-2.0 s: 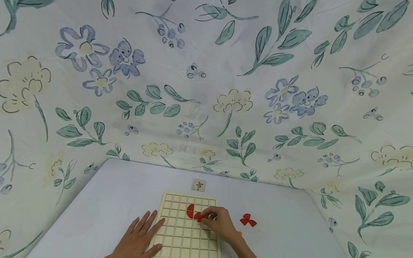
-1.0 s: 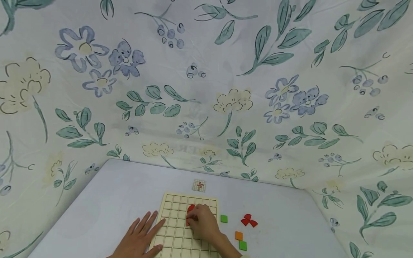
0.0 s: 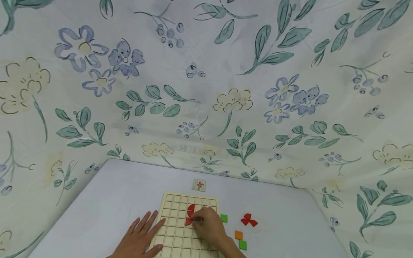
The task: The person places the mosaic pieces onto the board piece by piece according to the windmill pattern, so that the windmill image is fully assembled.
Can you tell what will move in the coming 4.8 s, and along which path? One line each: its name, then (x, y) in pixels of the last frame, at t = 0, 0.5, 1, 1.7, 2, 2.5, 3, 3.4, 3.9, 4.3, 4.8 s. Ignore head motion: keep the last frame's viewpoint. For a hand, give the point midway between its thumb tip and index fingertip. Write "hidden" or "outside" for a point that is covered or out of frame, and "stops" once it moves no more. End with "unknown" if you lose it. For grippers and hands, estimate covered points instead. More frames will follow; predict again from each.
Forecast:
right hand: (187, 222) (199, 221) (211, 222) (232, 224) (238, 223) (241, 223) (239, 225) (240, 222) (239, 224) stops

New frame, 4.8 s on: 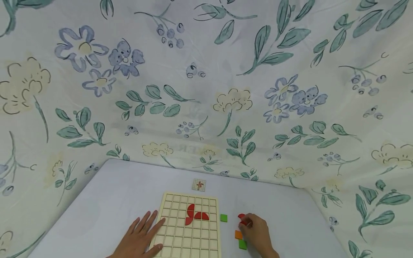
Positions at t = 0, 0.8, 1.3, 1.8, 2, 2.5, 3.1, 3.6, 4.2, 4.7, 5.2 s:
red quarter-circle mosaic piece: (245, 221) (226, 210) (211, 211) (195, 209) (191, 210) (180, 217) (180, 219) (180, 220) (180, 219) (181, 220) (182, 222)
right hand: (236, 223) (220, 211) (205, 212) (190, 210) (185, 210) (176, 216) (174, 218) (174, 219) (176, 218) (175, 222) (188, 220)

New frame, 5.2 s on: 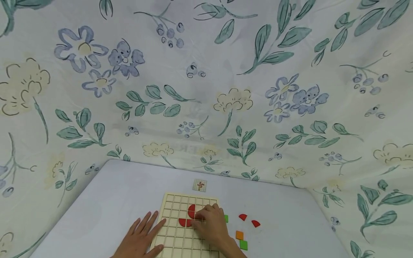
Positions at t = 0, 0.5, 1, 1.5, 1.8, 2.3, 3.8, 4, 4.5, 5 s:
red quarter-circle mosaic piece: (243, 216) (243, 216) (242, 216) (242, 216) (243, 216) (244, 218) (212, 215) (209, 215) (202, 216) (198, 223)
right hand: (189, 220) (208, 220) (225, 221) (237, 219) (239, 219) (238, 220) (205, 215) (203, 215) (197, 218) (193, 222)

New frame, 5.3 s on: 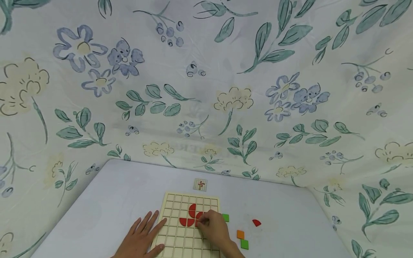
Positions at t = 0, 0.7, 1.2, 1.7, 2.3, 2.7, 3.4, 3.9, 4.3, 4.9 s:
red quarter-circle mosaic piece: (257, 223) (257, 223) (257, 223) (257, 223) (257, 222) (256, 223) (255, 224) (242, 220) (233, 220) (215, 223)
right hand: (194, 224) (200, 223) (214, 224) (229, 222) (248, 225) (251, 226) (249, 227) (237, 222) (228, 220) (212, 222)

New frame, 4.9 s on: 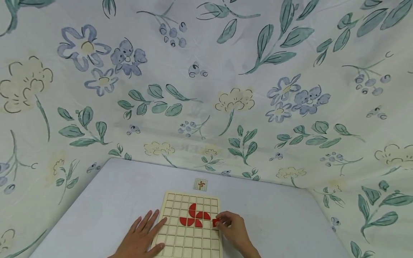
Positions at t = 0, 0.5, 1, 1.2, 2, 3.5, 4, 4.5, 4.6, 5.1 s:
red quarter-circle mosaic piece: (216, 222) (202, 229) (198, 232) stops
right hand: (212, 222) (198, 228) (194, 232) (193, 232) (193, 232) (217, 224) (221, 221) (222, 224) (222, 225) (220, 222)

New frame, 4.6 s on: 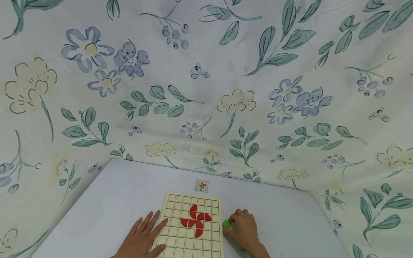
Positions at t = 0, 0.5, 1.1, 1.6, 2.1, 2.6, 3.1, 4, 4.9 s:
green square mosaic piece: (226, 224) (224, 222) (199, 228) (189, 233) stops
right hand: (223, 226) (221, 224) (196, 230) (185, 235) (185, 234) (186, 235) (191, 234) (220, 235) (234, 239)

